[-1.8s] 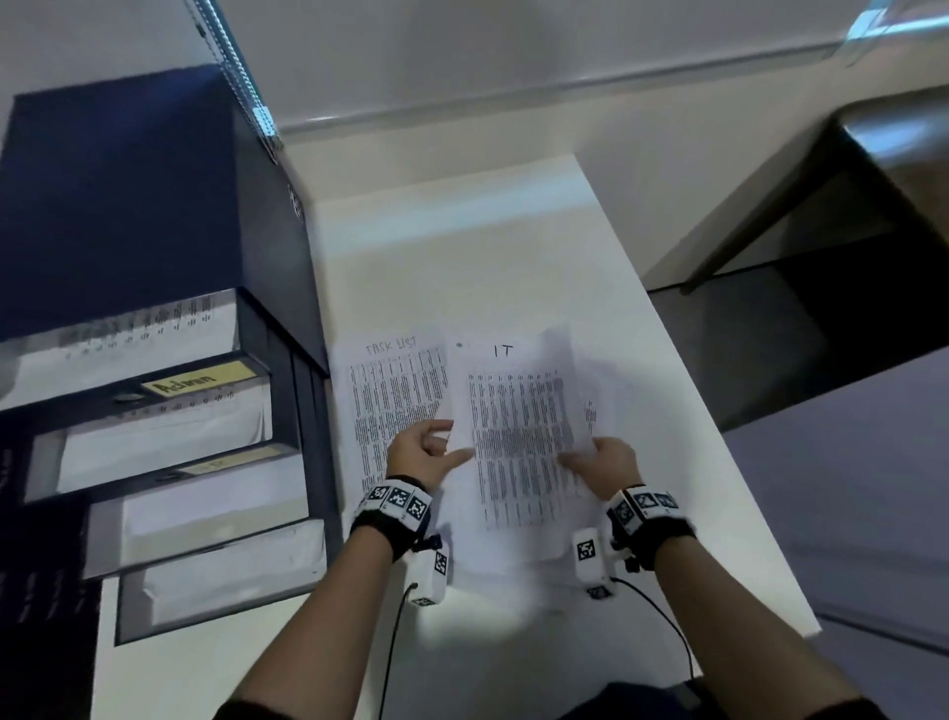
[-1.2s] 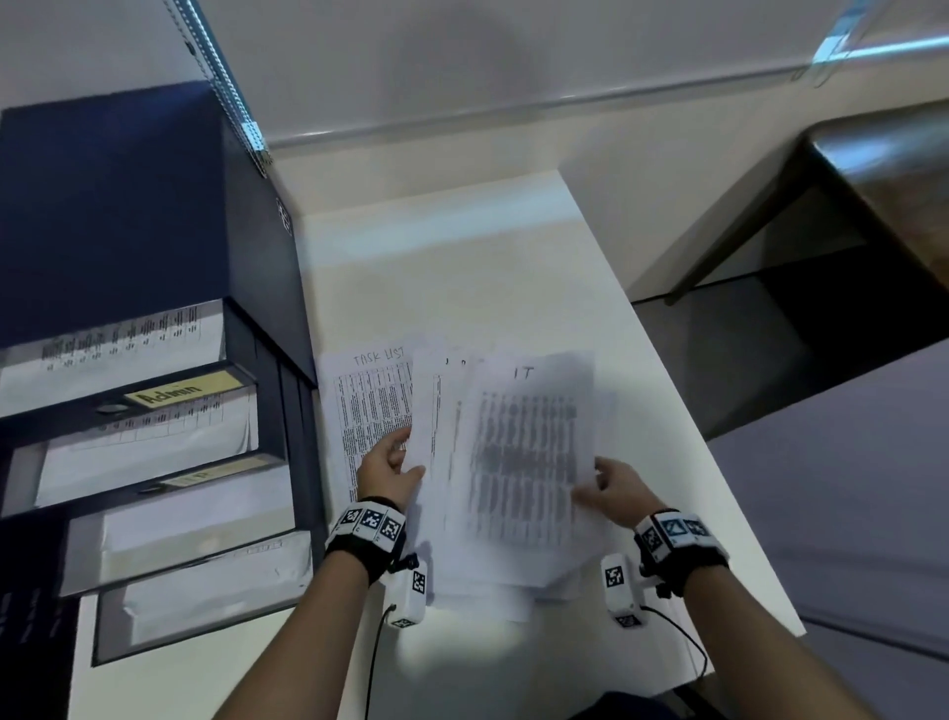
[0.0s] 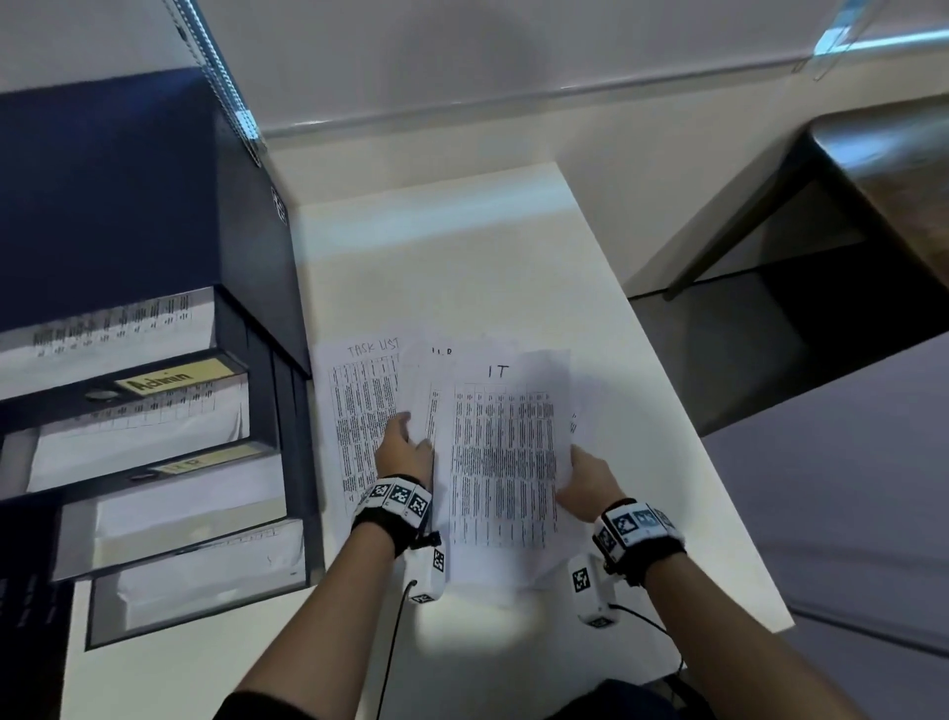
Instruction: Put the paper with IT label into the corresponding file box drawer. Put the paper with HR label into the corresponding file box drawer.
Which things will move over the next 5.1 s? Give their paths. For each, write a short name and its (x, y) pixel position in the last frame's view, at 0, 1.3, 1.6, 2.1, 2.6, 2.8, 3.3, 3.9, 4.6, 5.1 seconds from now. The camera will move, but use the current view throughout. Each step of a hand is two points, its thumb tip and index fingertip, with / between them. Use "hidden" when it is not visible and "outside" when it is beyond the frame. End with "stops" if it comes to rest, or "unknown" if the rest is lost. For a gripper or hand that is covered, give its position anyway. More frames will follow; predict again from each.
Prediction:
papers labeled IT: (501, 463) outside (190, 691) (183, 660) (190, 613) (197, 594) (228, 576) (184, 592) stops
papers labeled HR: hidden (475, 431) (475, 431) (475, 431) (475, 431) (475, 431) (475, 431) (474, 492) (476, 498) (460, 507)
left hand: (428, 439)/(410, 417) outside outside/(101, 708) (102, 695)/(129, 644) (111, 653)/(119, 621) (131, 618)/(125, 605) (177, 603)/(157, 596) (398, 469)/(391, 462) (426, 465)/(413, 436) (405, 459)/(399, 457)
right hand: (553, 480)/(554, 463) (256, 658)/(214, 657) (293, 572)/(275, 564) (258, 666)/(258, 647) (250, 609)/(259, 591) (265, 602)/(279, 596) (320, 556)/(306, 558) (502, 468)/(515, 444) (515, 470)/(515, 441) (501, 466)/(505, 453)

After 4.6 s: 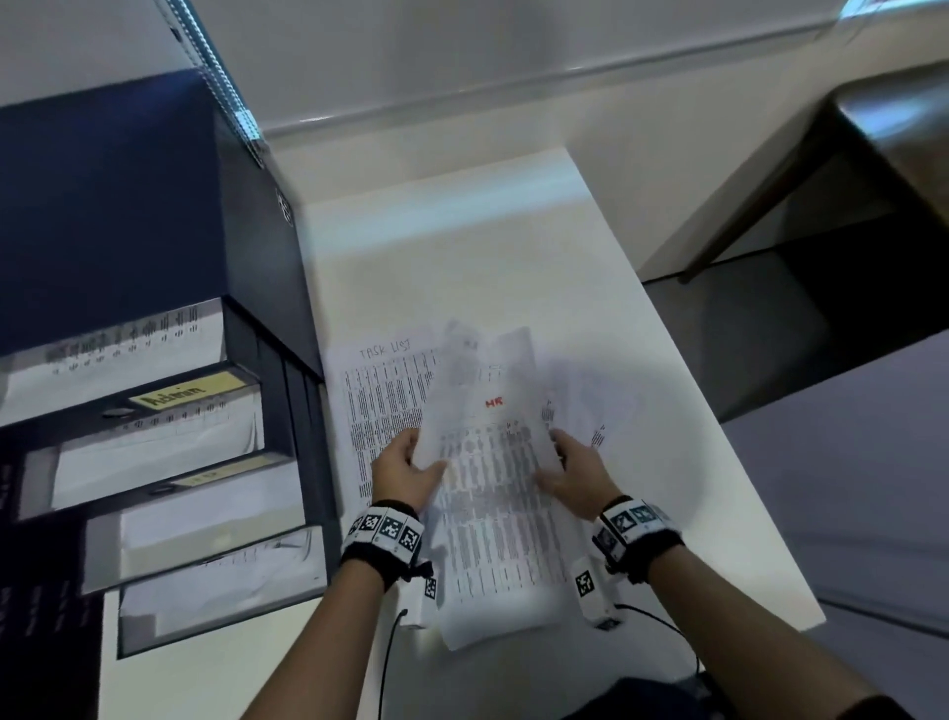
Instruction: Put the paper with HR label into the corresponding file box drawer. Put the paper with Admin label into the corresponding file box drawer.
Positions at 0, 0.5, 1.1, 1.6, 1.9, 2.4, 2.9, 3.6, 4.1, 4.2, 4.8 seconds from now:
papers labeled HR: (494, 497) (478, 507) (487, 330) (469, 349) (320, 425) (154, 533) (147, 485) (193, 433) (154, 448) stops
papers labeled Admin: hidden hidden hidden hidden hidden (435, 542) (435, 542) (435, 542) (458, 480) (455, 478) (476, 495)
left hand: (442, 467)/(429, 438) (421, 462)/(415, 460) (419, 363)/(375, 326) (364, 372)/(367, 399) (166, 444)/(100, 381) outside outside/(4, 543) (162, 451)/(176, 465) (412, 446)/(387, 426) (404, 429)/(383, 423) (416, 453)/(402, 419)
right hand: (533, 471)/(532, 440) (519, 466)/(522, 453) (542, 351)/(557, 349) (518, 375)/(523, 365) (370, 412)/(377, 317) (202, 518)/(180, 488) (222, 536)/(212, 508) (385, 412)/(388, 415) (490, 452)/(515, 406) (485, 448)/(492, 412) (517, 439)/(547, 419)

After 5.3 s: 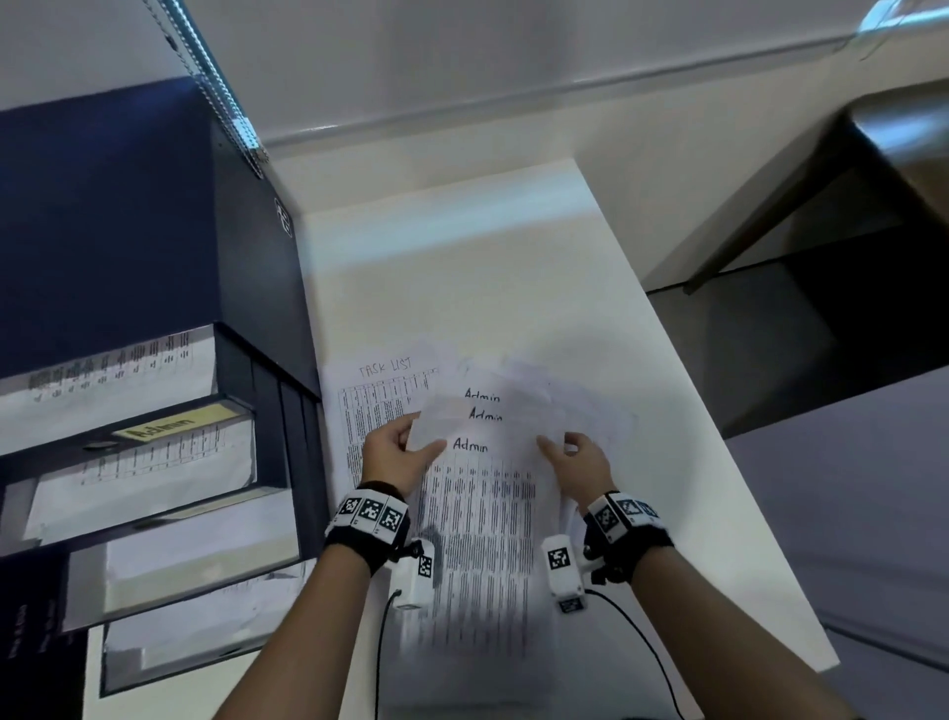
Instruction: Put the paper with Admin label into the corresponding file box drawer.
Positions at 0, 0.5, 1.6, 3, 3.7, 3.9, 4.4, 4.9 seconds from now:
papers labeled Admin: (477, 549) (461, 547) (420, 379) (86, 451) (139, 370) (157, 370) (103, 379) (103, 379)
papers labeled ADMIN: hidden hidden (502, 511) (502, 511) (502, 511) (502, 511) (499, 487) (491, 521)
left hand: (441, 445)/(427, 420) (439, 459)/(408, 417) (337, 404)/(316, 370) outside (53, 424)/(93, 419) (79, 400)/(114, 418) (430, 477)/(419, 442) (454, 479)/(432, 485)
right hand: (539, 437)/(552, 441) (514, 471)/(510, 444) (478, 391)/(493, 391) (125, 494)/(99, 461) (137, 387)/(134, 387) (280, 357)/(276, 354) (523, 492)/(582, 456) (531, 505)/(527, 498)

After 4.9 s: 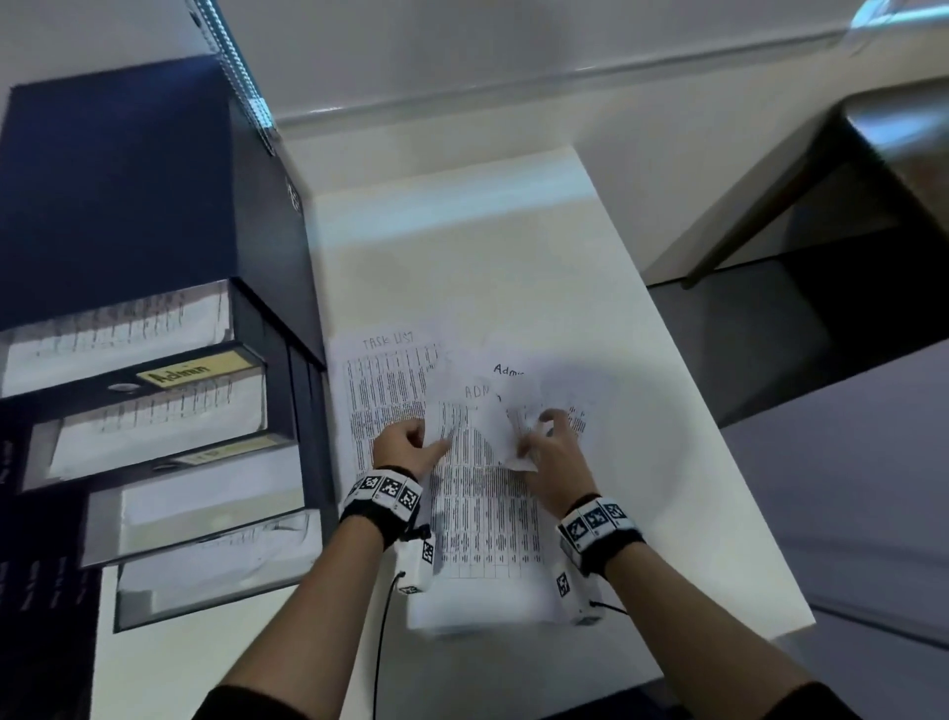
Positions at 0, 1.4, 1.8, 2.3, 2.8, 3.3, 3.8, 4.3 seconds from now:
papers labeled ADMIN: (486, 490) (467, 490) (506, 485) (499, 495) (501, 450) (504, 321) (497, 346) (484, 363)
left hand: (451, 442)/(430, 449) (436, 457)/(425, 445) (458, 456)/(445, 439) (472, 465)/(457, 422) (478, 416)/(429, 391) (441, 333)/(414, 313) (453, 326)/(425, 302) (460, 374)/(416, 330)
right hand: (524, 469)/(520, 462) (504, 448)/(513, 428) (554, 459)/(619, 432) (550, 455)/(578, 437) (547, 401)/(557, 406) (550, 329)/(559, 314) (550, 351)/(567, 328) (557, 341)/(554, 340)

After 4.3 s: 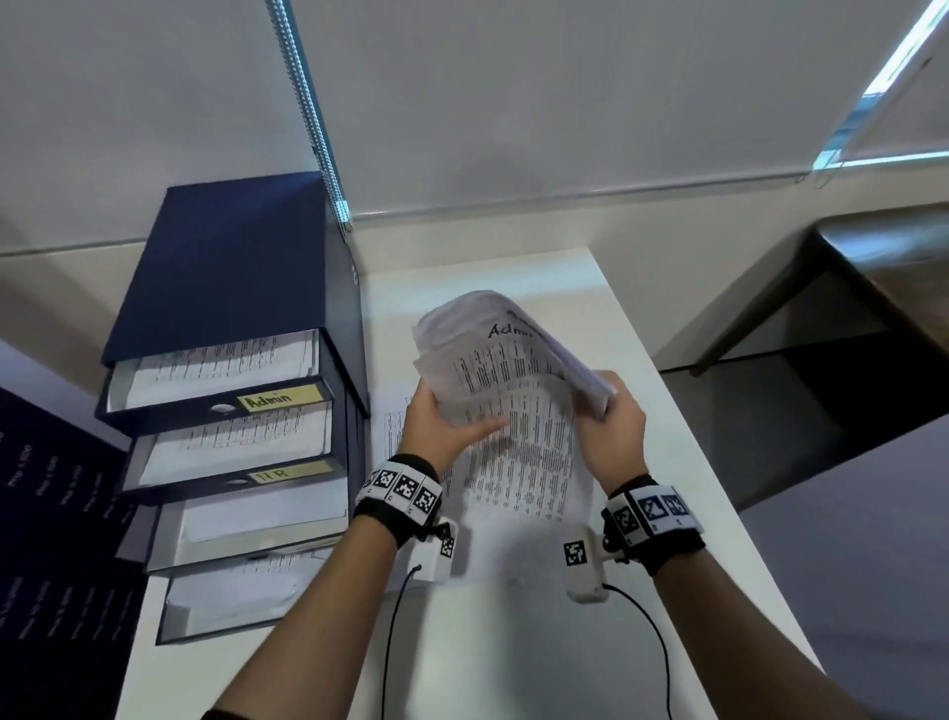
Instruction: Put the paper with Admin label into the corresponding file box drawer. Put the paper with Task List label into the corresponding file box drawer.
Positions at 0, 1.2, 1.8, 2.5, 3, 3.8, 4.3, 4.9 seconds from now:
papers labeled ADMIN: (512, 416) (374, 404) (257, 403) (280, 361) (250, 370) (210, 382) stops
papers labeled Task List: (467, 546) (467, 546) (467, 546) (467, 546) (467, 546) (471, 490) (489, 524) (502, 518)
left hand: (499, 412)/(463, 376) (269, 367)/(179, 319) (12, 506)/(19, 462) (150, 388)/(166, 392) (239, 342)/(256, 353) (414, 458)/(404, 463) (446, 472)/(408, 457) (443, 459)/(436, 456)
right hand: (579, 390)/(577, 389) (415, 367)/(398, 316) (258, 387)/(242, 397) (254, 385)/(267, 383) (398, 350)/(388, 348) (506, 477)/(537, 446) (534, 491)/(541, 471) (532, 482)/(545, 474)

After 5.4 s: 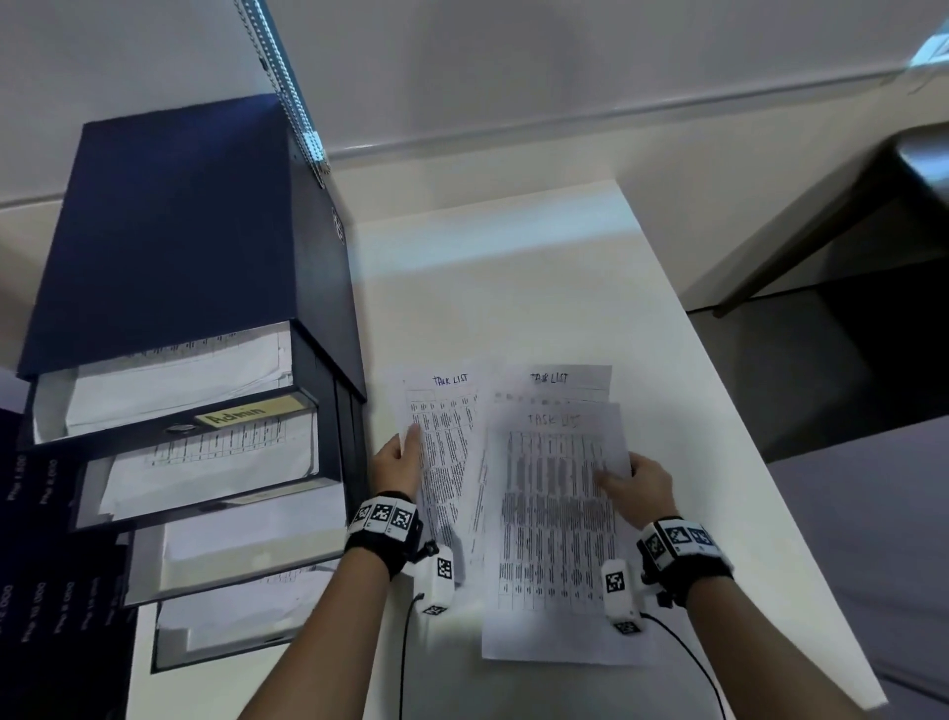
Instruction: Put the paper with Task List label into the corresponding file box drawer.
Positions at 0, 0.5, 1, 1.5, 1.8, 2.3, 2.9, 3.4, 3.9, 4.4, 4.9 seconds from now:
papers labeled Task List: (526, 505) (518, 381) (504, 387) (293, 479) (169, 670) outside (187, 660) (236, 545) (174, 587) (174, 587) hidden
navy IT drawer: (233, 624) (233, 624) (233, 624) (233, 624) (233, 624) (233, 624) (233, 624) (233, 624) (233, 624) (235, 657) (217, 560)
left hand: (421, 421)/(419, 447) (470, 381)/(467, 380) (452, 397)/(437, 395) (180, 459)/(107, 382) outside outside/(18, 639) (93, 661)/(107, 634) (182, 556)/(179, 540) (85, 603)/(83, 584) (84, 649)/(163, 661) (117, 507)/(182, 538)
right hand: (599, 470)/(605, 469) (553, 370)/(593, 342) (545, 402)/(560, 386) (370, 420)/(356, 321) (253, 581)/(214, 558) (294, 660)/(265, 643) (281, 657)/(263, 629) (310, 545)/(309, 533) (266, 541)/(269, 539) (217, 495)/(178, 371) (272, 496)/(186, 358)

